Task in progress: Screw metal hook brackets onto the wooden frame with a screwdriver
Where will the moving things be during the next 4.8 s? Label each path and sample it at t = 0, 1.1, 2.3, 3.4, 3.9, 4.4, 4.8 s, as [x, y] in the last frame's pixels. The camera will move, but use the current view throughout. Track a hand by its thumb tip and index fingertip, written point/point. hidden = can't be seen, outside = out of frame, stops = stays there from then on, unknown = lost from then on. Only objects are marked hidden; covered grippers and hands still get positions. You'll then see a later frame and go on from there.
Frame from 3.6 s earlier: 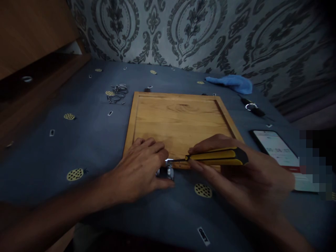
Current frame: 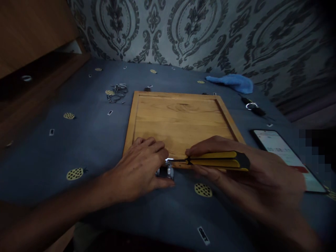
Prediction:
yellow and black screwdriver: [207, 160] [203, 140] [202, 151] [206, 133] [178, 138] [182, 144] [182, 144]
right hand: [187, 163]/[187, 157] [196, 141]/[204, 152] [189, 153]/[189, 150] [197, 134]/[197, 137] [180, 140]/[175, 133] [182, 169]/[170, 163] [182, 173]/[170, 167]

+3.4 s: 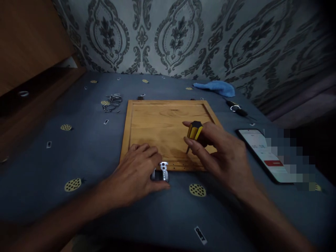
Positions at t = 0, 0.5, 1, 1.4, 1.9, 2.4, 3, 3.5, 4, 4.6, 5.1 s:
yellow and black screwdriver: [192, 137] [171, 143] [171, 146] stops
left hand: [168, 187]/[159, 169] [168, 186]/[159, 169] [169, 187]/[161, 170] [169, 188]/[161, 170] [164, 182]/[161, 169] [163, 178]/[161, 167] [148, 116]/[145, 121] unknown
right hand: [184, 138]/[184, 140] [173, 144]/[167, 137] [175, 171]/[164, 166] [176, 175]/[164, 170] [173, 180]/[165, 173] [171, 184]/[165, 177] [174, 180]/[164, 179] [172, 185]/[166, 179] [172, 182]/[166, 178] [174, 181]/[165, 178] [174, 180]/[164, 177]

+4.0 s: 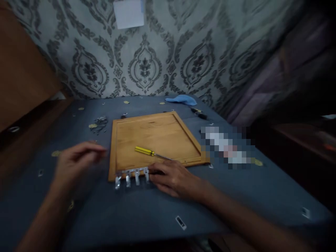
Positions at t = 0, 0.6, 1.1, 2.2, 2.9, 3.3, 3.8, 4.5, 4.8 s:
right hand: [153, 182]/[147, 180] [153, 181]/[146, 180] [153, 180]/[145, 179] [143, 150]/[138, 151] [105, 136]/[104, 131] [105, 138]/[104, 133] [102, 137]/[101, 131] [100, 140]/[99, 135] [101, 142]/[100, 138]

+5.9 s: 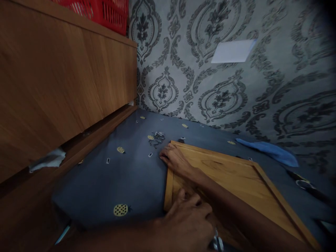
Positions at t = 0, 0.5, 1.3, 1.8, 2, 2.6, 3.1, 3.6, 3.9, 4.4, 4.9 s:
left hand: outside/[207, 232] outside/[208, 231] outside/[210, 229] outside/[209, 234] outside/[211, 235] outside/[214, 235] outside/[216, 233] outside/[210, 233] stops
right hand: [158, 158]/[158, 153] [158, 158]/[157, 152] [187, 173]/[187, 177] [218, 202]/[216, 205] [225, 205]/[220, 204] [229, 235]/[227, 236] [225, 237]/[221, 235] [222, 234]/[220, 238] [221, 234]/[221, 239] [217, 232]/[218, 237] [218, 233]/[217, 237]

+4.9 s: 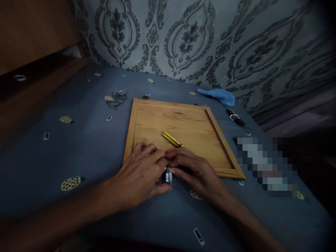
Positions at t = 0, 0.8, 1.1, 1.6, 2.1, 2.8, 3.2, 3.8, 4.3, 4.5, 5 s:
left hand: [169, 188]/[165, 169] [169, 189]/[166, 169] [169, 188]/[165, 171] [169, 189]/[164, 171] [171, 187]/[164, 172] [170, 186]/[164, 172] [170, 186]/[165, 171] [169, 186]/[165, 171] [171, 186]/[165, 171] [171, 191]/[165, 168] [170, 139]/[175, 139]
right hand: [168, 168]/[168, 171] [171, 170]/[167, 170] [170, 171]/[166, 170] [173, 170]/[171, 166] [181, 191]/[171, 179] [183, 184]/[168, 177] [181, 184]/[167, 176] [182, 184]/[167, 176] [181, 185]/[165, 176] [179, 185]/[165, 175] [178, 183]/[165, 176]

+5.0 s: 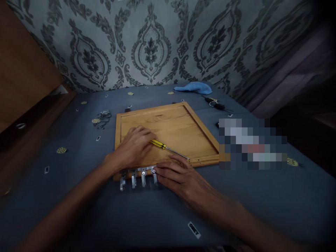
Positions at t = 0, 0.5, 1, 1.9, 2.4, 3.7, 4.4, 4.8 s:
yellow and black screwdriver: [165, 146] [142, 137] [142, 150] [148, 154] [147, 156] [148, 152] stops
left hand: [151, 143]/[157, 142] [142, 135]/[141, 132] [144, 139]/[147, 141] [152, 148]/[155, 148] [145, 148]/[159, 146] [154, 154]/[156, 135] [155, 152]/[161, 134] [154, 151]/[162, 134]

